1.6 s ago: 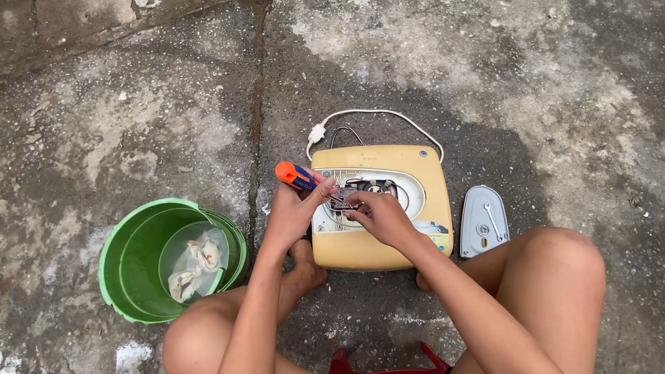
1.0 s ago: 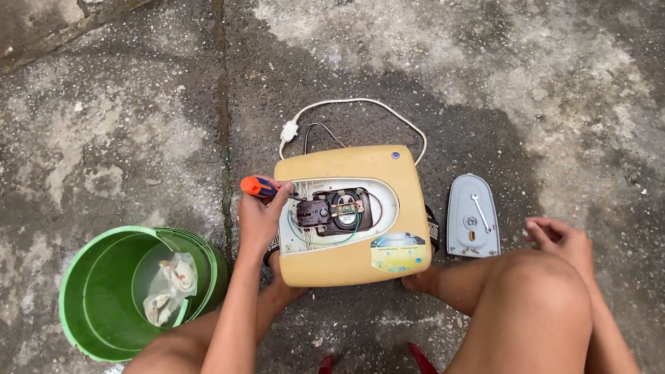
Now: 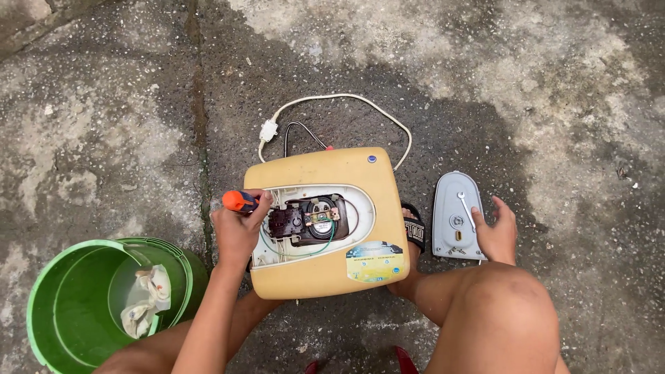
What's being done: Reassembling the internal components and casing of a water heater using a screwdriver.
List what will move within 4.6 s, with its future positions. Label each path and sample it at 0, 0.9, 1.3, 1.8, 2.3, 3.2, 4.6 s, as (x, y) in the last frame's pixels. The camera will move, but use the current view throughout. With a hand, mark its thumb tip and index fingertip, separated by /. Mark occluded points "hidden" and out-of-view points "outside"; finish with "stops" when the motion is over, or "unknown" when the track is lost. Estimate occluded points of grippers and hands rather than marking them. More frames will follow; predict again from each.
left hand: (265, 197)/(264, 198) (270, 206)/(264, 208) (265, 208)/(259, 203) (261, 203)/(255, 193) (262, 202)/(262, 192) (256, 206)/(246, 207) (256, 211)/(260, 198)
right hand: (474, 212)/(494, 201) (249, 190)/(262, 188) (234, 203)/(238, 196) (232, 196)/(249, 189) (238, 199)/(240, 190) (241, 194)/(252, 186) (239, 200)/(247, 189)

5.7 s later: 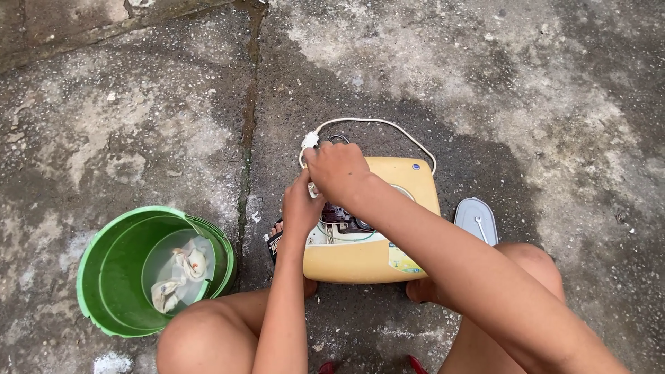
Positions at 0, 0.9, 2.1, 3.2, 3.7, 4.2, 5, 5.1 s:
orange and blue screwdriver: hidden hidden (297, 144) (342, 182) (337, 183) (340, 184) (351, 187) (355, 188)
left hand: (321, 193)/(319, 180) (318, 189)/(322, 181) (309, 143)/(312, 141) (353, 187)/(351, 185) (348, 185)/(346, 186) (351, 185)/(347, 188) (364, 190)/(351, 190) (367, 190)/(354, 190)
right hand: (317, 181)/(321, 161) (325, 187)/(319, 168) (487, 198)/(485, 186) (557, 159)/(560, 145) (435, 170)/(429, 149) (433, 169)/(426, 151) (416, 175)/(409, 159) (402, 179)/(396, 164)

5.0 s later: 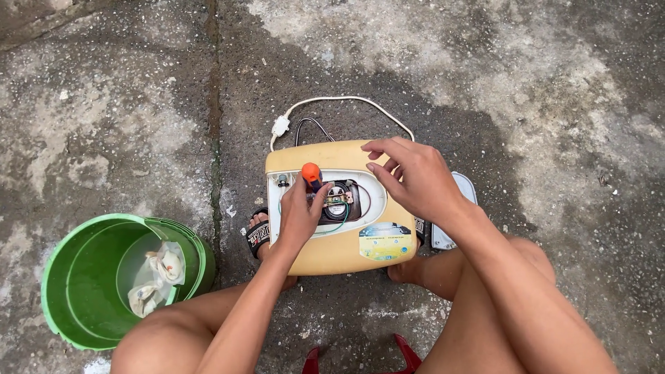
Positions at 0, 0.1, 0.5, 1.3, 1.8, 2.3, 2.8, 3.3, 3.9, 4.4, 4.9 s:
left hand: (327, 183)/(315, 183) (330, 183)/(318, 183) (319, 192)/(318, 196) (322, 203)/(325, 191) (327, 191)/(322, 191) (317, 194)/(305, 194) (324, 196)/(317, 185) (322, 197)/(323, 181) (323, 199)/(320, 180) (319, 196)/(314, 184) (318, 199)/(315, 187)
right hand: (373, 167)/(365, 150) (358, 173)/(351, 156) (292, 169)/(317, 161) (317, 188)/(321, 185) (311, 174)/(325, 175) (312, 193)/(314, 164) (303, 183)/(321, 165) (316, 183)/(319, 173) (316, 179)/(319, 168) (310, 181)/(320, 173) (318, 191)/(318, 166)

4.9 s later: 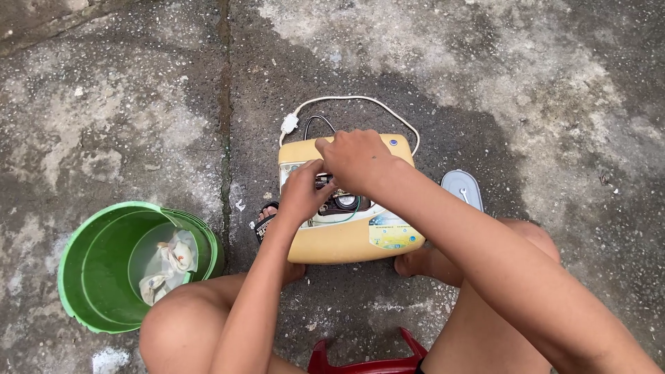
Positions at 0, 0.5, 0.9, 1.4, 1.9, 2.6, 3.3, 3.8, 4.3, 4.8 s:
orange and blue screwdriver: hidden (323, 170) (315, 165) (305, 159) (293, 151) (252, 140) (271, 148) (288, 162) (309, 144) (270, 165)
small black screw: hidden hidden hidden hidden hidden hidden (442, 159) (467, 237) (462, 233) hidden
left hand: (333, 185)/(330, 174) (338, 184)/(329, 177) (332, 188)/(333, 173) (334, 180)/(330, 175) (310, 146)/(303, 151) (272, 132)/(278, 139) (288, 142)/(292, 151) (295, 156)/(296, 171) (325, 146)/(322, 153) (283, 172)/(281, 168)
right hand: (333, 177)/(333, 153) (331, 178)/(339, 159) (333, 180)/(336, 160) (339, 176)/(336, 164) (358, 195)/(353, 167) (342, 192)/(337, 183) (452, 161)/(448, 159) (462, 240)/(466, 243) (472, 227)/(470, 224) (430, 149)/(420, 138)

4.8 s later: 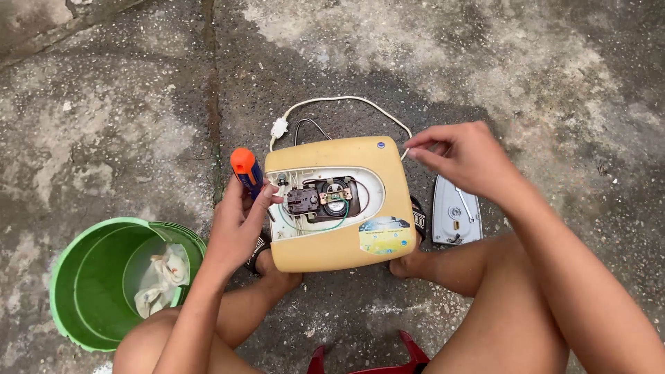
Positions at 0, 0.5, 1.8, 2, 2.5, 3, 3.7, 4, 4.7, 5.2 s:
orange and blue screwdriver: (253, 182) (237, 171) (243, 182) (263, 166) (257, 165) (347, 174) (410, 150) (413, 152) (401, 154) (391, 157)
green wire: (319, 230) (324, 227) (314, 268) stops
left hand: (267, 188)/(266, 183) (250, 173)/(252, 175) (255, 186)/(247, 177) (277, 174)/(269, 165) (272, 170)/(271, 165) (330, 190)/(316, 159) (314, 215)/(308, 189) (314, 205)/(309, 187) (320, 212)/(313, 188) (316, 210)/(312, 188)
right hand: (419, 156)/(410, 145) (358, 216)/(358, 211) (389, 185)/(385, 169) (380, 169)/(374, 153) (389, 168)/(383, 153) (360, 175)/(355, 158) (423, 137)/(430, 120) (426, 140)/(432, 122) (407, 138)/(412, 125) (394, 132)/(396, 127)

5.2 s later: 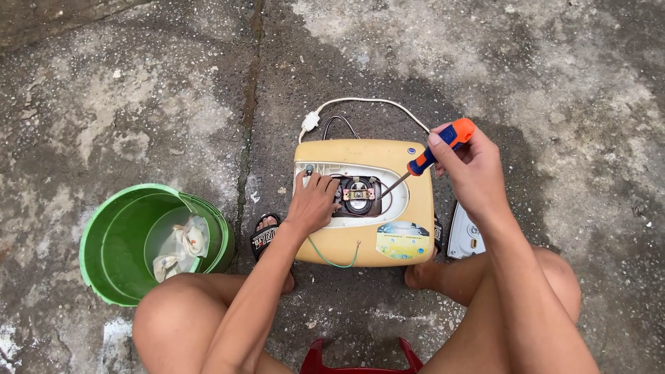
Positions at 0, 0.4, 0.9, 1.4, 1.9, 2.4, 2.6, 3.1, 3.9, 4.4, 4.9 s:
orange and blue screwdriver: (424, 161) (428, 163) (417, 163) (434, 179) (560, 171) (493, 288) (481, 264) (489, 254) (551, 170) (456, 174) (541, 188)
dark brown thermostat with wires: (335, 194) (330, 193) (329, 193) (358, 149) (525, 123) (489, 255) (483, 231) (475, 215) stops
small black screw: hidden hidden hidden hidden hidden hidden hidden hidden hidden (361, 165) (515, 180)
left hand: (337, 205)/(336, 182) (325, 178)/(328, 169) (324, 207)/(324, 181) (360, 171)/(347, 136) (319, 171)/(312, 156) (310, 195)/(298, 194) (304, 196)/(295, 197) (307, 197)/(307, 196) (304, 181)/(296, 183) (356, 164)/(353, 164) (395, 168)/(381, 157)
right hand: (432, 137)/(433, 133) (435, 140)/(437, 134) (418, 142)/(421, 138) (398, 161)/(403, 148) (542, 127)/(552, 120) (495, 261)/(499, 268) (486, 238)/(490, 244) (491, 229)/(493, 237) (519, 138)/(525, 130) (430, 173)/(429, 152) (521, 189)/(521, 185)

